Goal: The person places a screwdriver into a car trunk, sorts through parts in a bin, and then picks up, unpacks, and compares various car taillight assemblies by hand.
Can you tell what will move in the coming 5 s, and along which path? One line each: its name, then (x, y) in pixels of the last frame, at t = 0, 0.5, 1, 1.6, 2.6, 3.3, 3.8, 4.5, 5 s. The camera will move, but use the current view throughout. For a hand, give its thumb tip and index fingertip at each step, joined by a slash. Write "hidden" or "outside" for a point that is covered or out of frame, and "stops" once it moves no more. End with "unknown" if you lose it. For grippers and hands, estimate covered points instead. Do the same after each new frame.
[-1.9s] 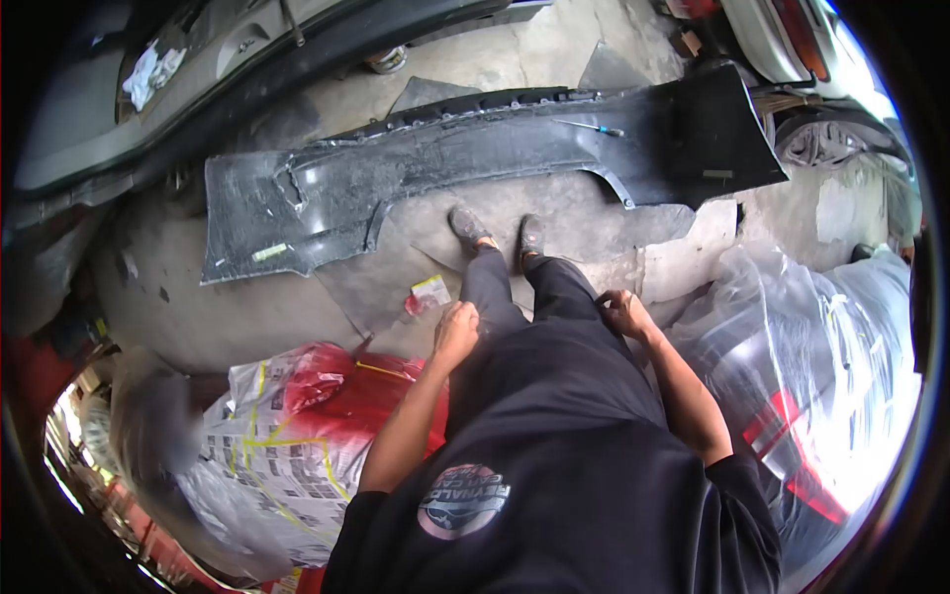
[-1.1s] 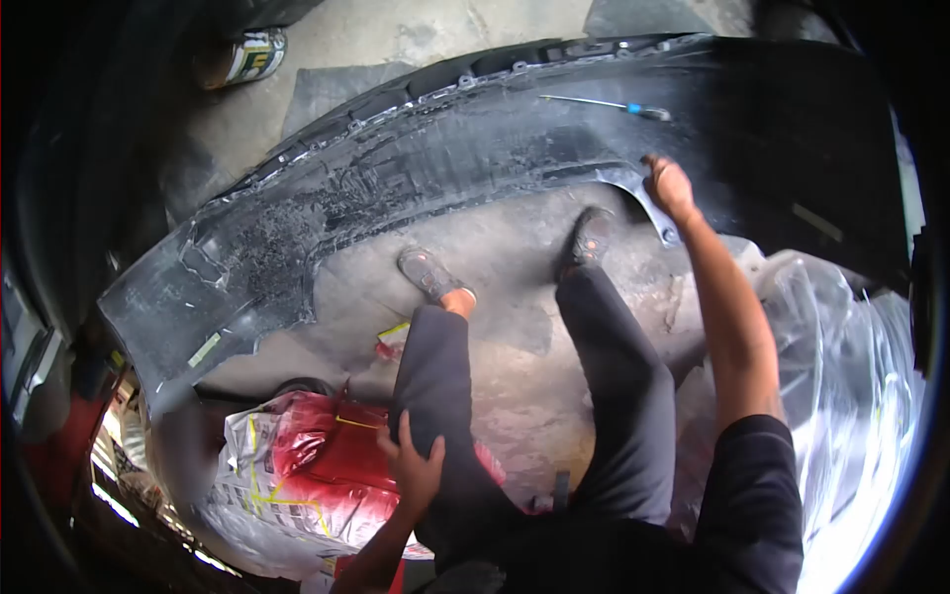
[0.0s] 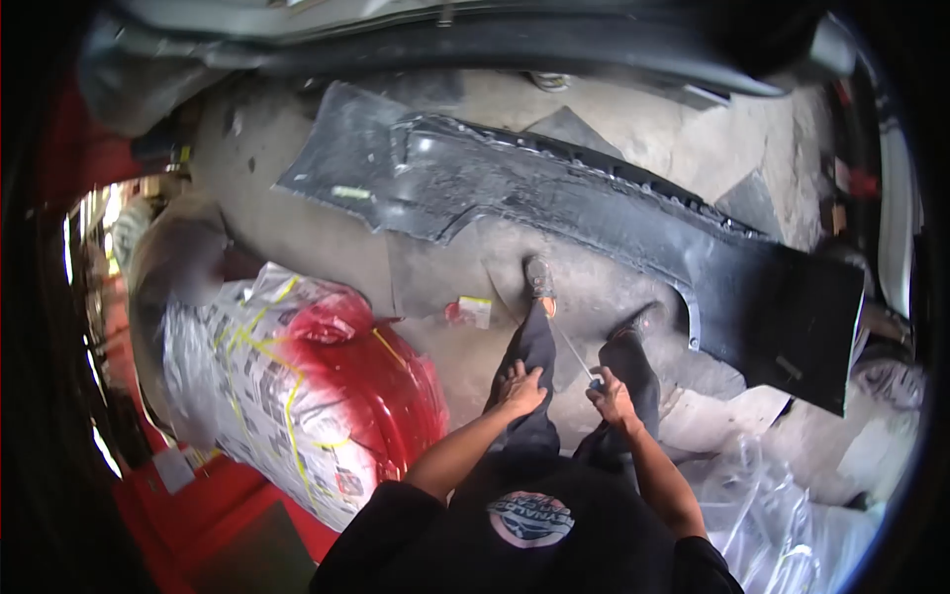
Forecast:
blue-handled screwdriver: (582, 364) (615, 364) (489, 376) (465, 405) (324, 8) outside outside stops
left hand: (543, 390)/(538, 369) (504, 362)/(507, 346) (489, 368)/(500, 358) (502, 415)/(518, 392) (329, 6)/outside outside (392, 68)/(392, 54) (544, 370)/(559, 365) (551, 361)/(550, 360)
right hand: (590, 392)/(595, 373) (604, 408)/(608, 395) (512, 403)/(516, 371) (465, 491)/(490, 407) (536, 434)/(560, 417) (481, 406)/(504, 394) (497, 386)/(519, 376) (617, 414)/(617, 408) (613, 392)/(600, 394)

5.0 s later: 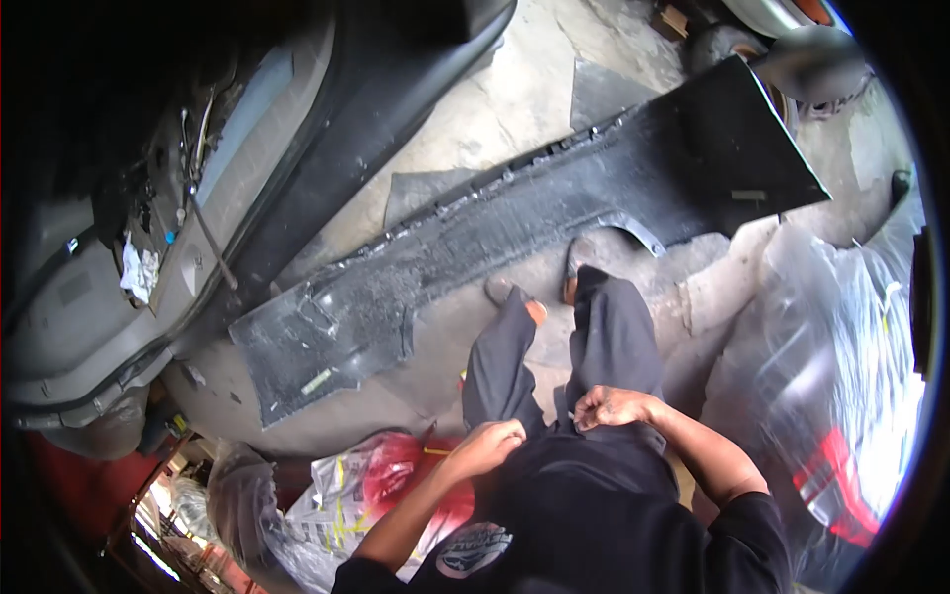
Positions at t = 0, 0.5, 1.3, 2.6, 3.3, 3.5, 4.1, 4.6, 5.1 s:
gray plastic parts bin: (461, 62) (461, 62) (464, 83) (485, 101) stops
wiring harness with amber bulb: hidden hidden (504, 90) (536, 94) (519, 83) (517, 80) (517, 85) (517, 87) (525, 91)
left hand: (519, 441)/(519, 438) (359, 155)/(335, 131) (348, 163)/(327, 139) (317, 179)/(300, 155) (322, 178)/(302, 155) (323, 177)/(304, 154) (333, 170)/(311, 150) stops
right hand: (586, 421)/(581, 424) (471, 136)/(467, 130) (510, 109)/(503, 104) (543, 87)/(542, 87) (526, 75)/(519, 72) (526, 75)/(517, 71) (526, 76)/(516, 76) (525, 79)/(517, 78) (530, 85)/(522, 85)

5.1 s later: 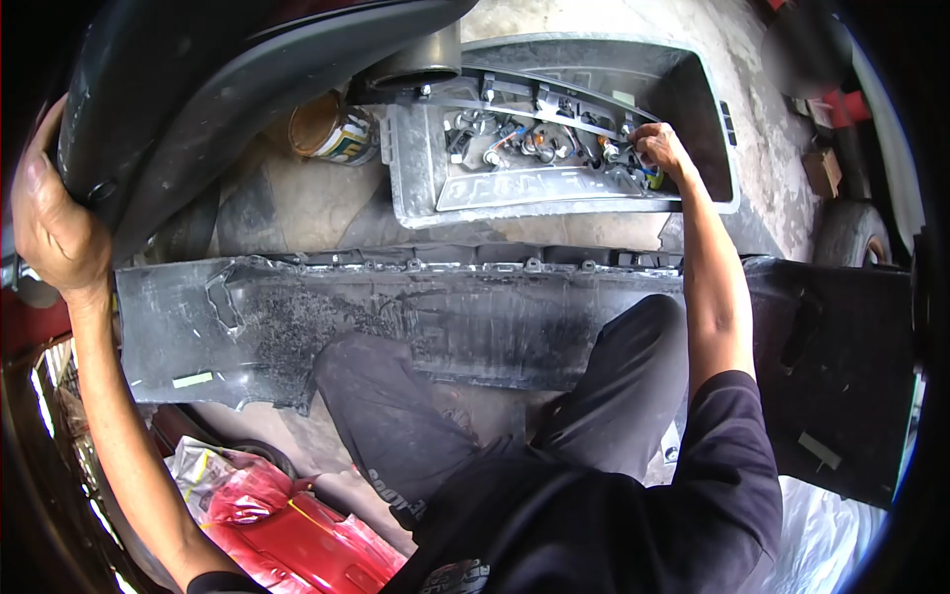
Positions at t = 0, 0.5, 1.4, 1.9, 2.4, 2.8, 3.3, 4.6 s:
right hand: (642, 146)/(630, 140) (641, 147)/(629, 144) (637, 145)/(630, 136) (565, 482)/(561, 462) outside outside outside outside

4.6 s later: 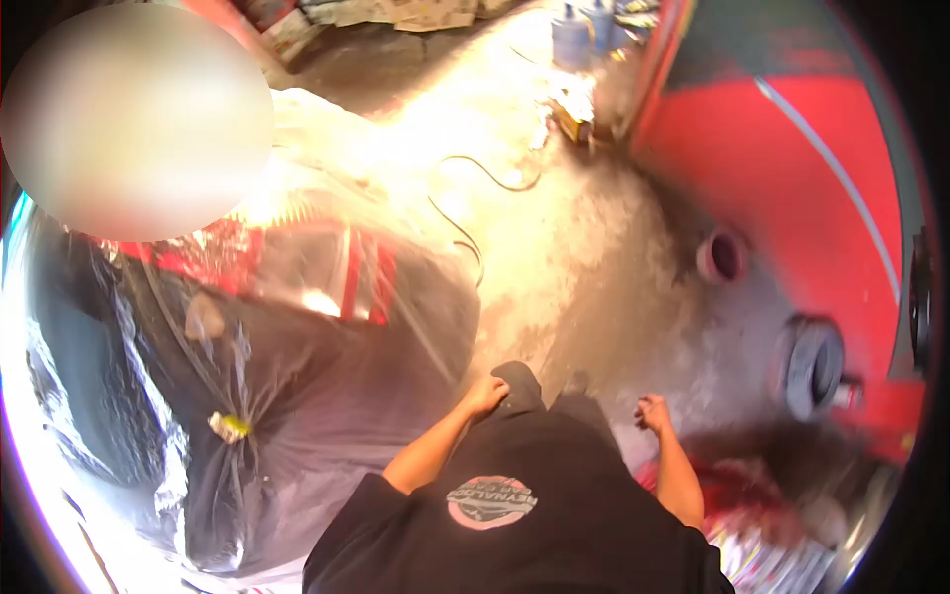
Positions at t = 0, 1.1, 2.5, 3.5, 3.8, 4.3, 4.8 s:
left hand: (504, 385)/(504, 384) (374, 92)/(379, 94) (271, 49)/(273, 51) (275, 16)/(275, 17) (280, 10)/(280, 11) (281, 2)/(282, 2) outside
right hand: (640, 403)/(638, 398) (496, 54)/(495, 58) (295, 9)/(296, 10) outside (309, 3)/(307, 5) outside outside

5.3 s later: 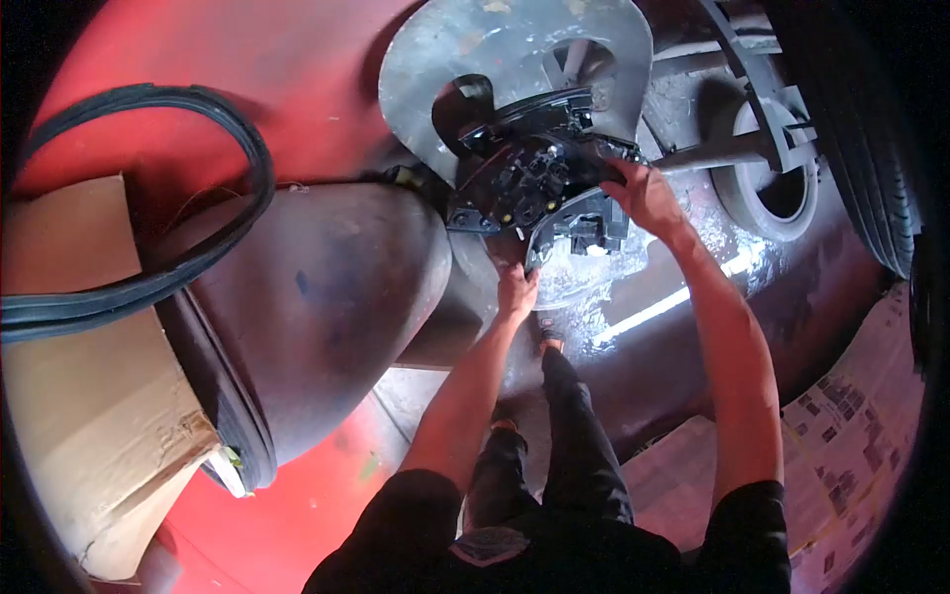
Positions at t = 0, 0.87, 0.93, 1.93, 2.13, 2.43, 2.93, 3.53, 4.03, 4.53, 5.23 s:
black taillight assembly with white sockets: (573, 229) (550, 278) (544, 289) (472, 357) (474, 359) (471, 362) (470, 361) (466, 362) (468, 367) (467, 370) (461, 377)
black taillight assembly with brass fittings: (534, 178) (531, 231) (529, 239) (657, 304) (655, 303) (655, 305) (654, 306) (649, 300) (646, 301) stops
left hand: (539, 271)/(522, 271) (524, 334)/(518, 322) (517, 346)/(510, 334) (457, 427)/(453, 417) (460, 429)/(459, 421) (461, 433)/(461, 424) (459, 430)/(459, 424) (454, 432)/(455, 422) (456, 435)/(456, 425) (456, 441)/(455, 428) (454, 446)/(454, 437)
right hand: (607, 187)/(605, 162) (618, 301)/(626, 266) (623, 314)/(634, 280) (683, 386)/(681, 388) (682, 386)/(679, 388) (682, 387)/(677, 389) (680, 388)/(676, 389) (676, 383)/(673, 382) (674, 383)/(672, 382) (674, 382)/(672, 378) (675, 375)/(672, 373)

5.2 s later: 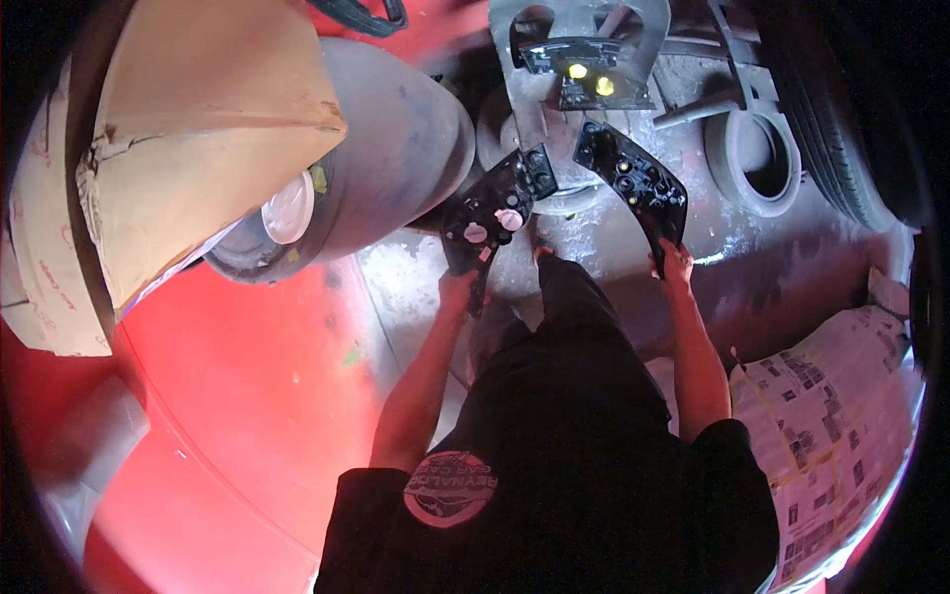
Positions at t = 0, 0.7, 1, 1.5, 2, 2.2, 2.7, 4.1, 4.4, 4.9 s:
black taillight assembly with white sockets: (493, 209) (485, 227) (484, 231) (485, 247) (470, 287) (466, 306) (454, 351) (453, 362) stops
black taillight assembly with brass fittings: (640, 180) (632, 180) (630, 180) (624, 181) (620, 182) (590, 212) (536, 251) (542, 269) stops
left hand: (476, 272)/(474, 268) (471, 289)/(469, 286) (471, 294)/(470, 290) (474, 308)/(473, 305) (462, 332)/(461, 331) (471, 342)/(462, 340) (465, 380)/(461, 375) (466, 393)/(461, 384) stops
right hand: (663, 238)/(660, 240) (659, 234)/(656, 236) (659, 235)/(657, 237) (658, 233)/(657, 238) (666, 223)/(661, 224) (648, 259)/(646, 251) (595, 258)/(596, 253) (578, 247)/(583, 247) stops

